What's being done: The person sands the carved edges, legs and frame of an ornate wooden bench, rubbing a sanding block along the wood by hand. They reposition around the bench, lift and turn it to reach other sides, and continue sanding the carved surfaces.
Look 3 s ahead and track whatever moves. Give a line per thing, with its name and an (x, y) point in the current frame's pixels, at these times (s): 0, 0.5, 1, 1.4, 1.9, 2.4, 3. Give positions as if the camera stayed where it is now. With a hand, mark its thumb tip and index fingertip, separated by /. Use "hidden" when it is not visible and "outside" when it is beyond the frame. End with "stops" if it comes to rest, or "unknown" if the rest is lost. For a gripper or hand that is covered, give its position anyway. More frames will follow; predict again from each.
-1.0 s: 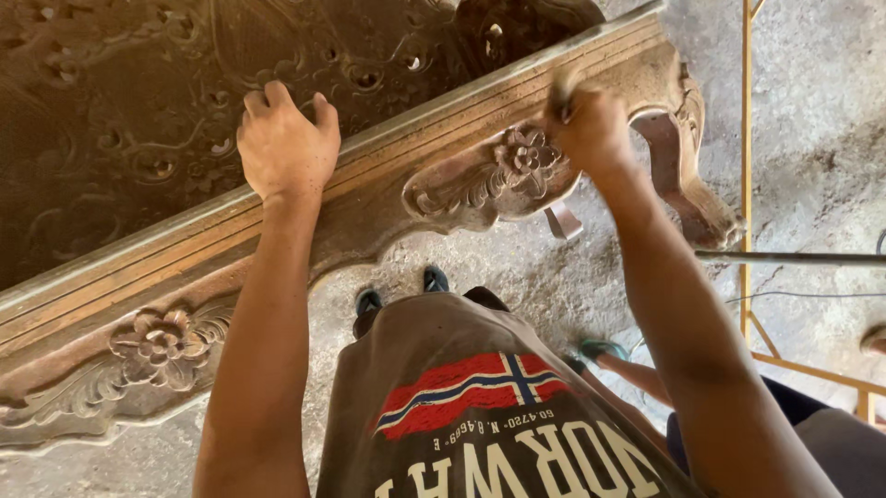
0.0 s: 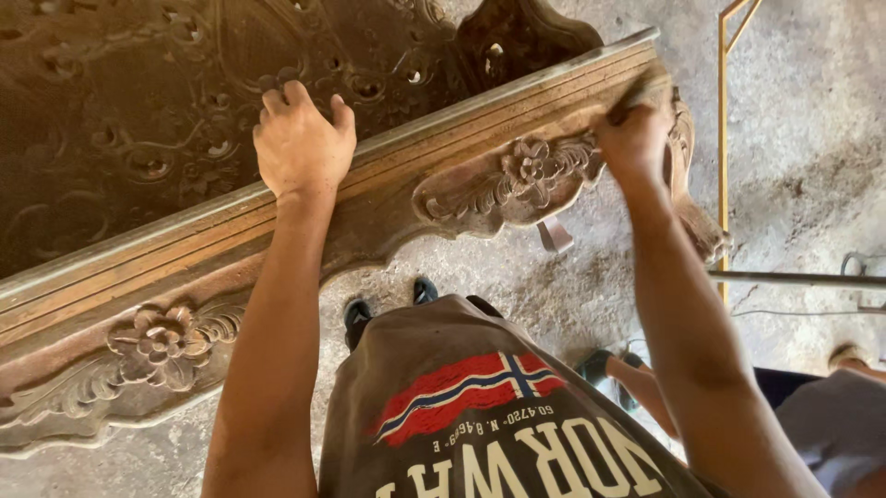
flat dark sanding block: (637, 93) (632, 96) (600, 94) (616, 79) (584, 126) (551, 118) (551, 118)
left hand: (334, 99)/(299, 106) (333, 102)/(299, 107) (331, 101)/(295, 104) (330, 100)/(293, 104) (327, 101)/(288, 94) (497, 182)/(492, 145) (693, 188)/(687, 180)
right hand: (591, 112)/(592, 124) (581, 127)/(582, 134) (580, 125)/(583, 123) (572, 107)/(576, 116) (541, 133)/(547, 132) (617, 174)/(635, 141) (641, 281)/(620, 272)

